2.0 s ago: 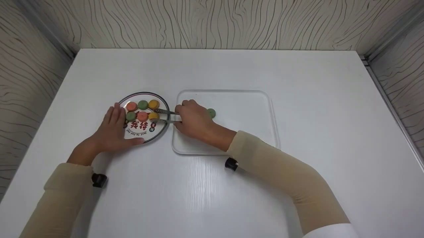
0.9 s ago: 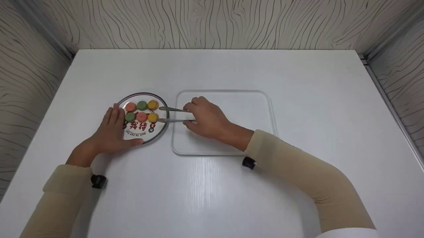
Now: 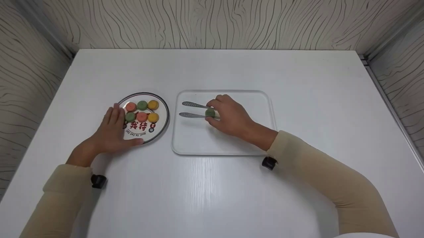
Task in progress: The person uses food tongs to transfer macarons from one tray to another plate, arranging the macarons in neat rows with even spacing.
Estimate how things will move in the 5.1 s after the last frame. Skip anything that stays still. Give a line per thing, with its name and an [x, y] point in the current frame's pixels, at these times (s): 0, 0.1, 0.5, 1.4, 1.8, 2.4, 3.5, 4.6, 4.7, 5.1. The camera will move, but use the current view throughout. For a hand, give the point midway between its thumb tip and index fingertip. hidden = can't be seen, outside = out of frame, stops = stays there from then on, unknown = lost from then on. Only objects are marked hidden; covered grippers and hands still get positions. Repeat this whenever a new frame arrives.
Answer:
metal food tongs: [207, 112] [210, 112] [222, 112] [237, 116] [235, 116] [234, 117] [234, 115] [222, 115] [220, 114] [213, 117]
green macaron: [210, 113] [210, 113] [210, 113] [210, 113] [210, 113] [210, 113] [209, 111] [195, 111] [193, 111] [186, 115]
right hand: [213, 120] [216, 119] [227, 119] [242, 125] [242, 125] [240, 125] [240, 123] [228, 122] [226, 123] [220, 125]

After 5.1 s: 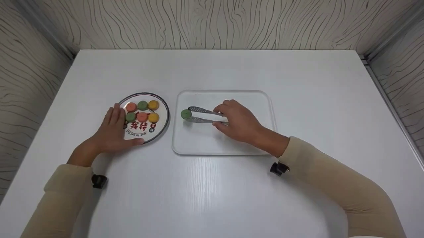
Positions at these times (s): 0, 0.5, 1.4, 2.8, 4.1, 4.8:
metal food tongs: [213, 117] [202, 120] [184, 127] [180, 129] [185, 125] [201, 122]
green macaron: [186, 114] [175, 119] [156, 128] [152, 129] stops
right hand: [220, 125] [209, 128] [191, 135] [185, 135] [192, 132] [208, 129]

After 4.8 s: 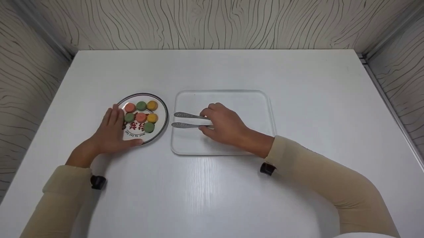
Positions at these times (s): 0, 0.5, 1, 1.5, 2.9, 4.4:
metal food tongs: [199, 122] [217, 118] [236, 117] [250, 112] [285, 113] hidden
right hand: [207, 129] [224, 125] [243, 125] [257, 120] [288, 108] unknown

